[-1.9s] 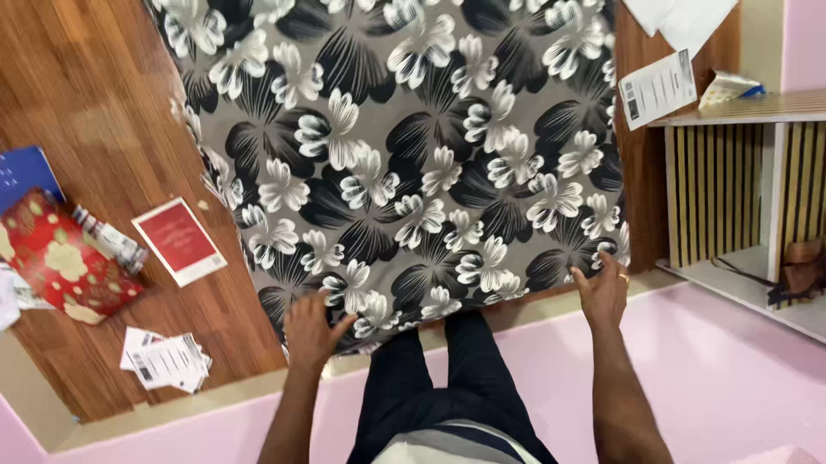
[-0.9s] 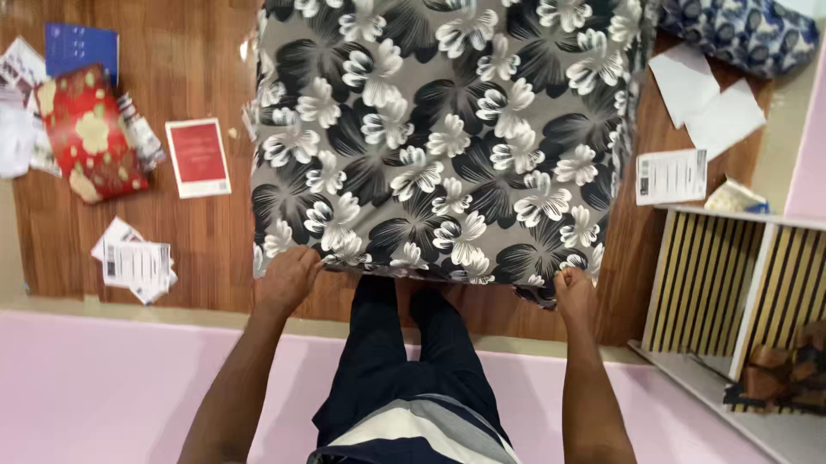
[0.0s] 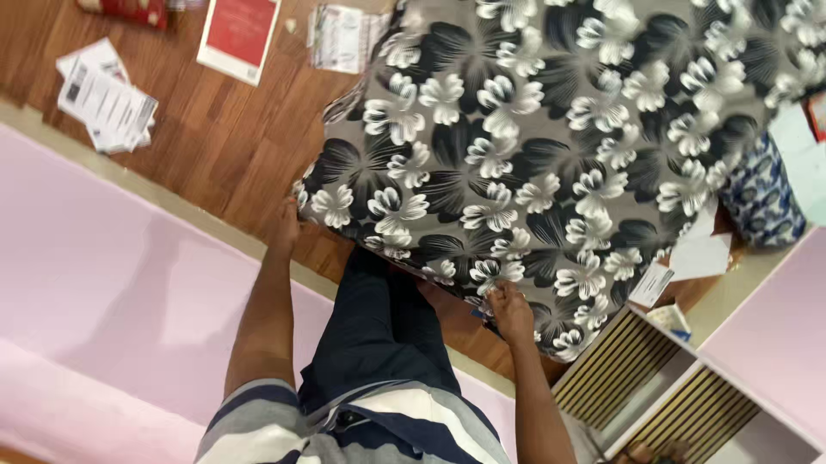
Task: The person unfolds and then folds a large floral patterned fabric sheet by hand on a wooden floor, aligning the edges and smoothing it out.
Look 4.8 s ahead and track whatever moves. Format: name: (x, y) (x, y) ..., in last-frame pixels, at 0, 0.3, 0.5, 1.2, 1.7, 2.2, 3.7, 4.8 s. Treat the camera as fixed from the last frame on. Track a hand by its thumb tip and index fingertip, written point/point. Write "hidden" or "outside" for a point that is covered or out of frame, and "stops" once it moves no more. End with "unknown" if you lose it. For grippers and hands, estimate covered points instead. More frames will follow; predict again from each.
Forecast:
grey floral fabric sheet: (555, 148) (549, 133) (544, 133) (532, 143) (504, 171) (475, 183) (487, 179) (496, 174)
left hand: (293, 197)/(295, 196) (287, 208)/(279, 198) (285, 224)/(278, 213) (339, 199)/(312, 175) (338, 204)/(317, 174) (297, 229)/(284, 215) (314, 224)/(295, 192) (385, 152)/(357, 117)
right hand: (490, 293)/(500, 284) (490, 275)/(496, 276) (489, 272)/(497, 281) (486, 269)/(497, 280) (508, 287)/(509, 296) (533, 344)/(537, 358) (561, 374)/(565, 388) (580, 285)/(614, 290)

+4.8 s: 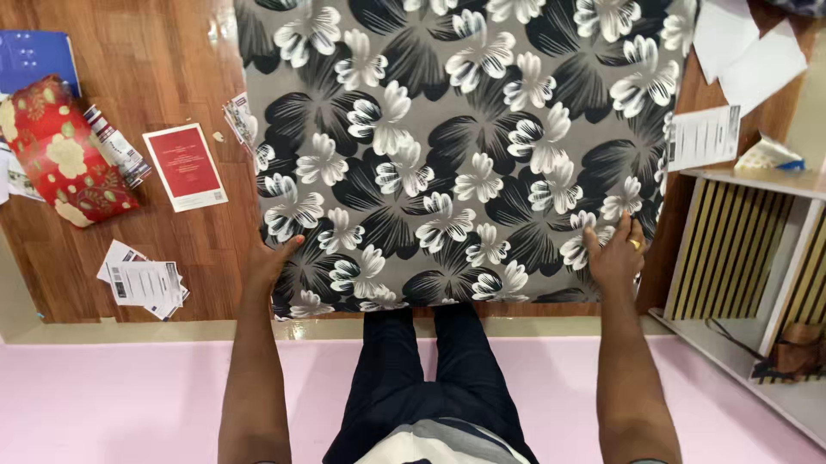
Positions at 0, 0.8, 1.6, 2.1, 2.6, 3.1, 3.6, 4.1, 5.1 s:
grey floral fabric sheet: (458, 148) (479, 121) (492, 106) (494, 101) (494, 101) (494, 101) (494, 101) (494, 101) outside
left hand: (303, 238)/(269, 217) (315, 249)/(272, 224) (325, 297)/(293, 264) (291, 319)/(277, 282) (140, 305)/(142, 285) (31, 238)/(39, 227) outside outside outside
right hand: (586, 230)/(629, 213) (515, 229)/(554, 206) (460, 274)/(484, 237) (316, 267)/(329, 225) (313, 266)/(336, 219) (301, 268)/(328, 225) (262, 194)/(303, 177) outside outside

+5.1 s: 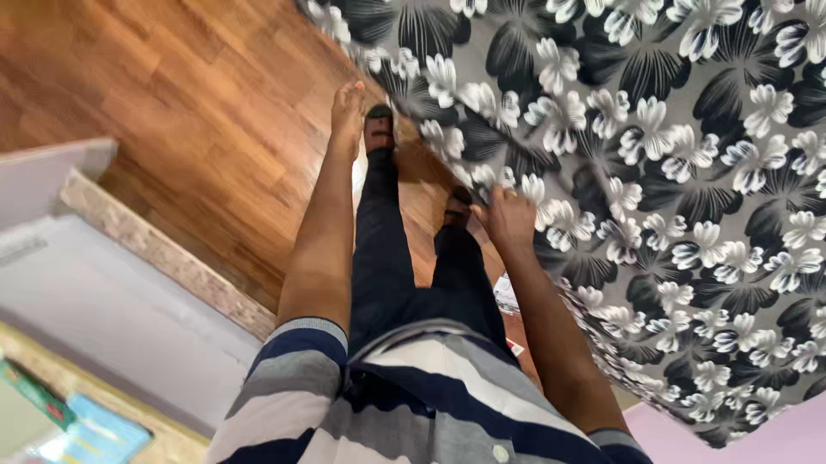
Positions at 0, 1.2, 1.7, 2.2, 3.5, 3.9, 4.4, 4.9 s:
grey floral fabric sheet: (639, 148) (524, 129) (528, 87) (538, 97) (528, 100) (527, 86) (516, 98) (510, 106)
left hand: (359, 88)/(361, 85) (290, 95)/(289, 99) outside outside outside outside outside outside
right hand: (474, 210)/(497, 192) (455, 215)/(463, 214) (459, 200)/(464, 197) (457, 208)/(464, 205) (431, 187)/(427, 188) (385, 164)/(385, 157) (440, 125)/(451, 115) (419, 124)/(430, 111)

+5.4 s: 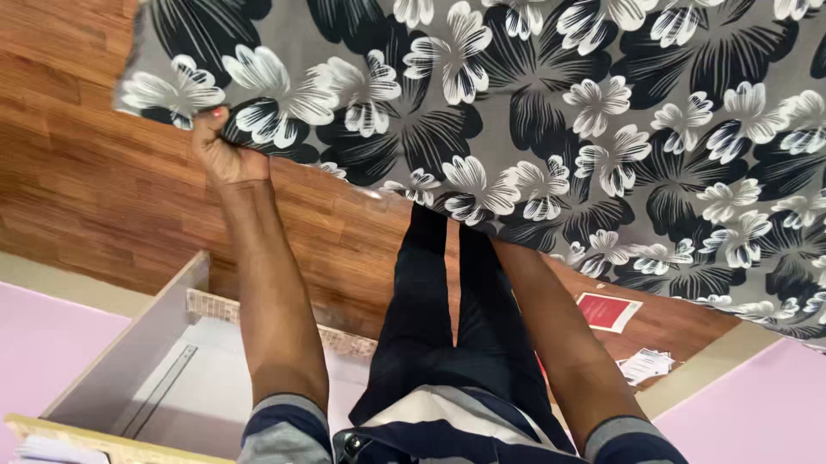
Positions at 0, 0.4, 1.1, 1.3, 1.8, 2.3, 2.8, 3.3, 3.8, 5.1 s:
grey floral fabric sheet: (523, 122) (526, 120) (506, 129) (512, 125) (528, 127) (560, 134) (579, 143) (581, 142) (567, 125) (572, 123)
left hand: (219, 108)/(212, 91) (233, 94)/(225, 88) (317, 122)/(320, 111) (447, 176)/(435, 174) (464, 177)/(463, 169) (457, 189)/(461, 170) (476, 193)/(484, 164) (488, 206)/(497, 169) (475, 208)/(489, 171) (289, 111)/(302, 140)
right hand: (459, 182)/(467, 161) (457, 183)/(463, 161) (572, 280)/(559, 266) (610, 295)/(594, 279) (656, 258)/(616, 245) (658, 264)/(659, 251) (699, 284)/(698, 257) (582, 258)/(567, 234) (598, 206)/(593, 194) (657, 276)/(635, 251)

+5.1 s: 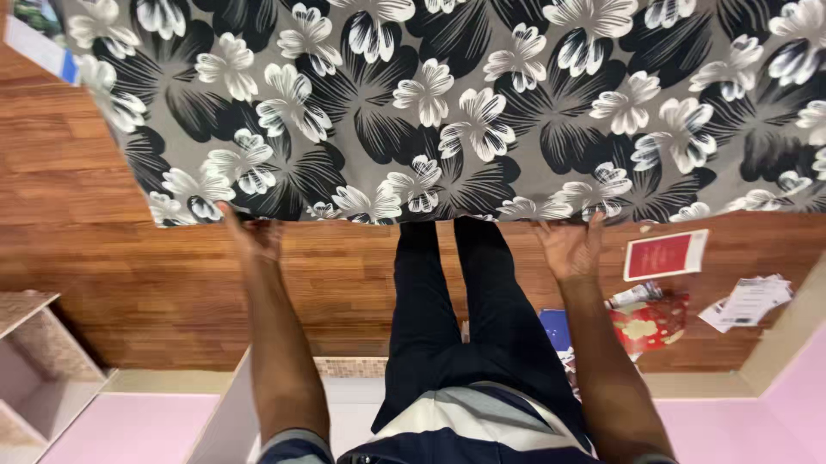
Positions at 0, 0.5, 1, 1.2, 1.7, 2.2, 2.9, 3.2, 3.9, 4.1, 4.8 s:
grey floral fabric sheet: (439, 110) (425, 112) (417, 68) (417, 68) (540, 65) (597, 49) (628, 48) (629, 40) (620, 40) (614, 52) (662, 26)
left hand: (226, 201)/(259, 215) (207, 193)/(210, 197) (219, 201)/(228, 202) (325, 215)/(324, 211) (530, 181)/(526, 180) (536, 188)/(537, 179) (679, 174)/(695, 176) (712, 171)/(724, 161) (670, 198)/(678, 195) (646, 203)/(645, 208) (697, 219)/(729, 169)
right hand: (597, 213)/(573, 195) (586, 188)/(589, 187) (620, 256)/(601, 247) (676, 258)/(634, 253) (765, 175)/(733, 171) outside outside (777, 216)/(752, 191) outside outside outside/(817, 216)

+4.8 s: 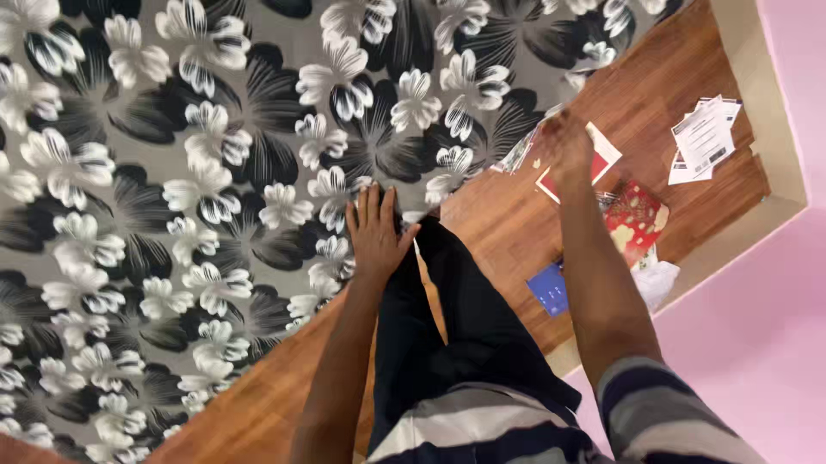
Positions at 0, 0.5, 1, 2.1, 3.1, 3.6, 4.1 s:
grey floral fabric sheet: (232, 168) (265, 108) (316, 63) outside outside outside outside
left hand: (416, 227)/(392, 186) (440, 210)/(419, 168) (522, 155)/(499, 107) (541, 113)/(516, 65) outside (664, 20)/outside (655, 28)/outside
right hand: (576, 113)/(560, 113) (539, 89)/(556, 79) (630, 48)/(591, 47) outside outside outside outside

